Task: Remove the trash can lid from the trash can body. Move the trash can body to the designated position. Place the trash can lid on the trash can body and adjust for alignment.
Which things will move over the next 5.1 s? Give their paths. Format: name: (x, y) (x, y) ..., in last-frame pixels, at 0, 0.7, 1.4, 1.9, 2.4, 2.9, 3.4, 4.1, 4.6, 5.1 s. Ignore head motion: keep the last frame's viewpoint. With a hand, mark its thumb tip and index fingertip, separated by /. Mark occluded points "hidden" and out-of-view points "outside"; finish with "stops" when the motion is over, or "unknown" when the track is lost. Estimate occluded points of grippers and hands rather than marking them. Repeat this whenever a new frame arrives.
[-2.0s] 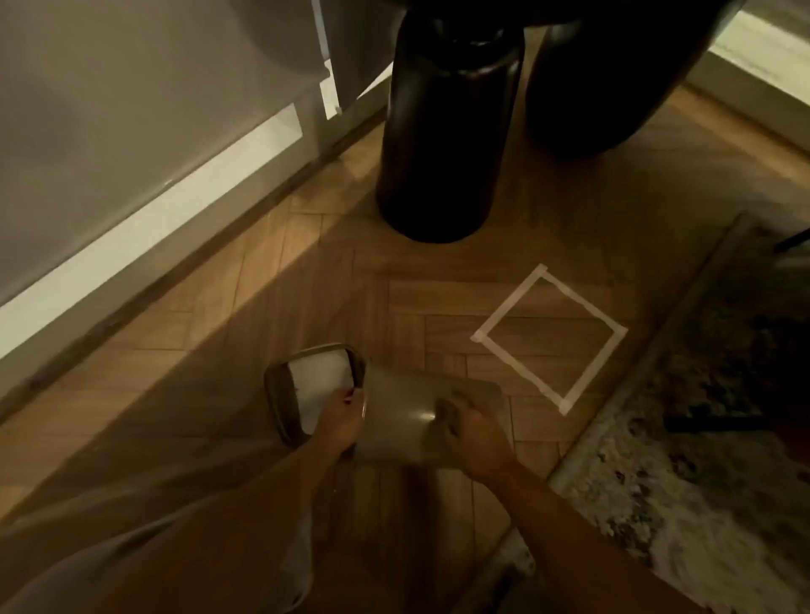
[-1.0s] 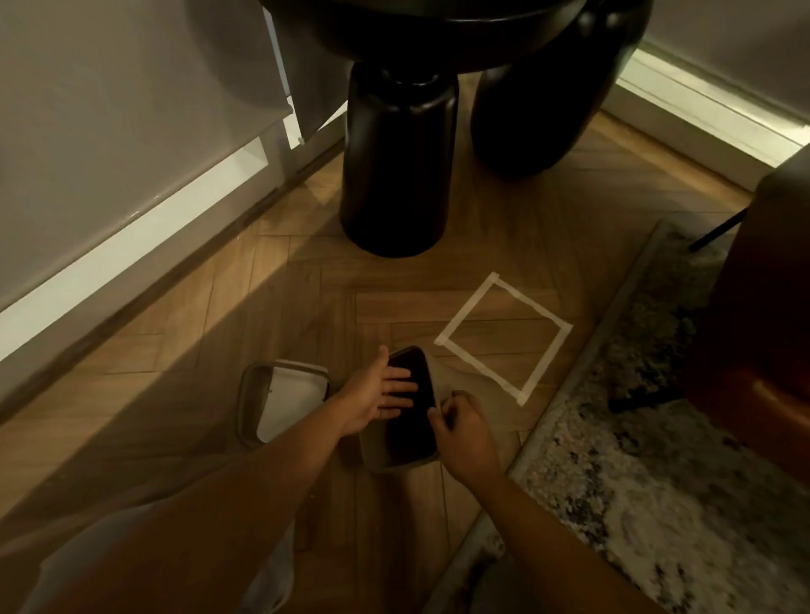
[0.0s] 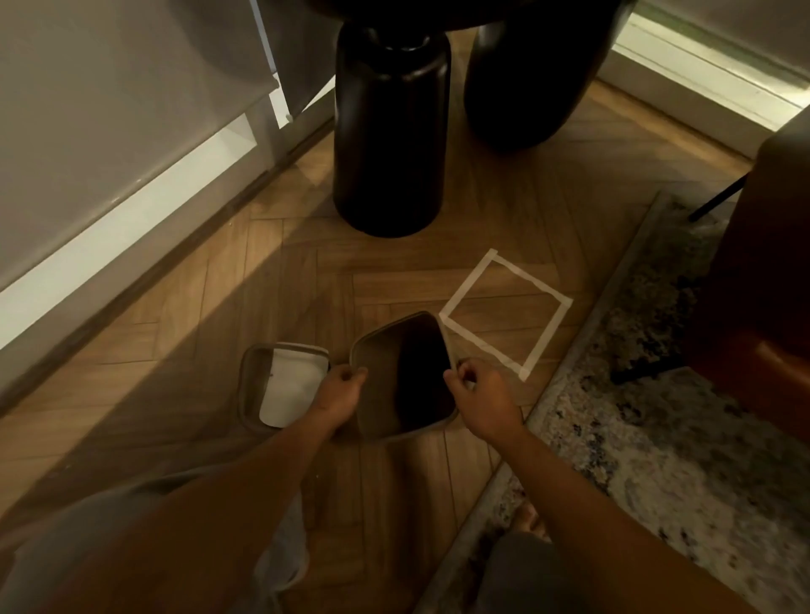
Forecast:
beige trash can body: (409, 377) (415, 373) (445, 387) (452, 390) (458, 391) (454, 401) stops
beige lid with white swing flap: (287, 386) (287, 386) (287, 386) (287, 386) (287, 386) (289, 391) (295, 391) (290, 393) (296, 340) (380, 289)
left hand: (363, 368)/(361, 372) (370, 358)/(369, 335) (403, 409)/(390, 354) (410, 422)/(410, 352) (408, 398)/(396, 348) (272, 373)/(265, 365) (248, 382)/(238, 384) (238, 366)/(244, 384) (214, 325)/(211, 318) (338, 267)/(332, 265)
right hand: (448, 370)/(455, 385) (463, 402)/(465, 411) (469, 431)/(498, 390) (455, 454)/(488, 414) (456, 429)/(504, 392) (333, 371)/(352, 339) (315, 391)/(338, 370) (305, 377)/(319, 381) (338, 313)/(348, 324) (367, 337)/(375, 321)

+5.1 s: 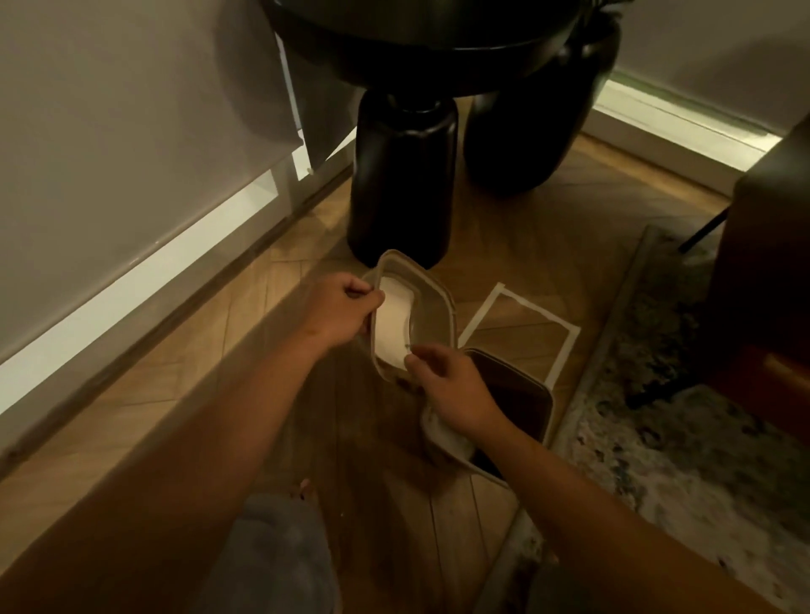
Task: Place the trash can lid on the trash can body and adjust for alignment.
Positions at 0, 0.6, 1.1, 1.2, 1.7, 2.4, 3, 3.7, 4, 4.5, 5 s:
beige trash can body: (491, 415) (491, 415) (491, 415) (491, 415) (491, 415) (491, 415) (491, 415) (491, 415) (491, 415) (491, 415) (492, 436)
beige lid with white swing flap: (410, 317) (478, 308) (515, 328) (516, 334) (515, 351) (504, 408) (503, 407) (497, 414) (493, 410) (487, 405) (508, 409)
left hand: (380, 293)/(373, 293) (457, 296)/(444, 289) (468, 294)/(454, 303) (472, 300)/(466, 315) (485, 331)/(464, 315) (472, 366)/(457, 352) (462, 368)/(454, 362) (438, 386)/(446, 387) (437, 384)/(447, 387) (433, 378)/(440, 377) (473, 452)/(453, 368)
right hand: (410, 356)/(413, 343) (491, 331)/(486, 353) (578, 340)/(562, 333) (579, 353)/(563, 343) (571, 406)/(564, 390) (535, 467)/(534, 455) (501, 369)/(511, 341) (456, 351)/(464, 338) (454, 354)/(455, 351) (453, 331)/(468, 319) (507, 462)/(555, 380)

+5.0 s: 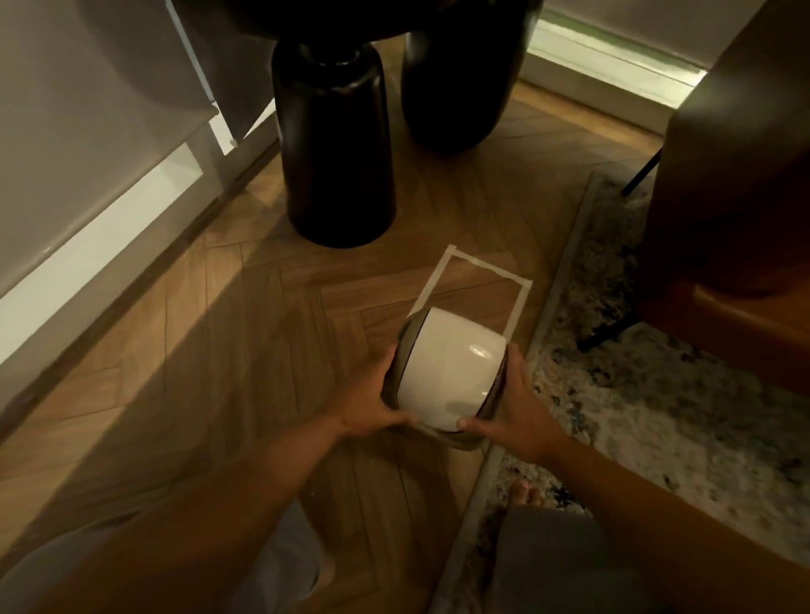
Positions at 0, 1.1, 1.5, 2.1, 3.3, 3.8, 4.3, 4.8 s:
beige trash can body: (443, 399) (444, 395) (452, 384) (477, 321) (501, 265) (500, 273) (503, 257) (503, 256)
beige lid with white swing flap: (449, 371) (453, 371) (462, 359) (488, 295) (525, 208) (524, 217) (530, 198) (531, 197)
left hand: (422, 417)/(398, 336) (420, 415)/(393, 354) (418, 380)/(402, 339) (454, 319)/(435, 281) (495, 233)/(487, 199) (490, 251)/(487, 205) (499, 234)/(493, 185) (499, 230)/(494, 188)
right hand: (455, 422)/(497, 336) (441, 435)/(509, 379) (453, 415)/(511, 371) (486, 343)/(533, 310) (520, 249)/(563, 221) (521, 266)/(562, 228) (528, 255)/(567, 216) (528, 247)/(560, 211)

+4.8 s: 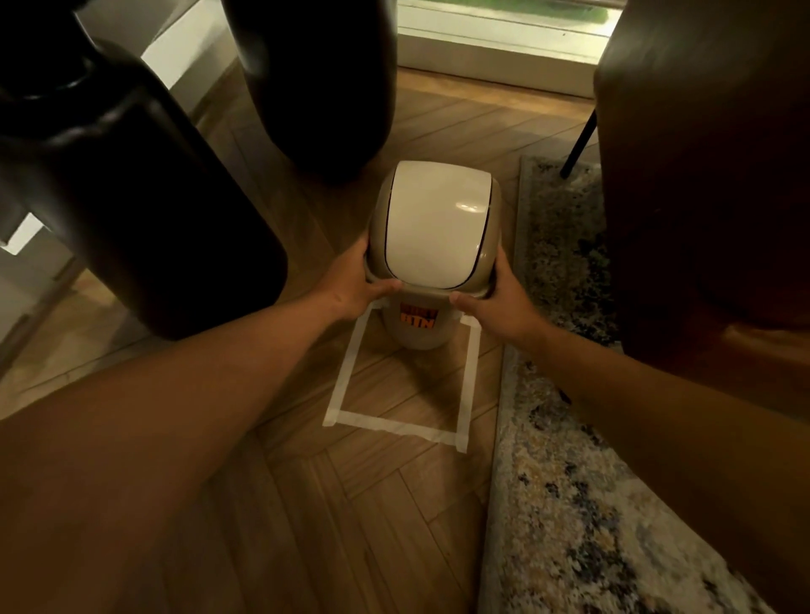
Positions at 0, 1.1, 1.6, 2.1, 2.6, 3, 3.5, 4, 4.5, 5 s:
beige trash can body: (423, 317) (419, 331) (413, 353) (411, 376) (409, 381) stops
beige lid with white swing flap: (435, 227) (431, 242) (429, 264) (427, 284) (426, 286) (424, 286) (425, 295) stops
left hand: (402, 286)/(382, 225) (362, 286)/(353, 257) (354, 311)/(347, 279) (346, 332)/(339, 296) (399, 371)/(344, 290) (395, 360)/(353, 285) (395, 372)/(343, 281) (398, 364)/(353, 270) (414, 328)/(386, 212) (382, 358)/(381, 227)
right hand: (451, 301)/(483, 236) (491, 298)/(503, 273) (488, 326)/(498, 297) (488, 349)/(501, 318) (420, 386)/(483, 301) (428, 369)/(487, 302) (420, 378)/(504, 301) (421, 372)/(502, 290) (426, 316)/(486, 228) (436, 340)/(475, 242)

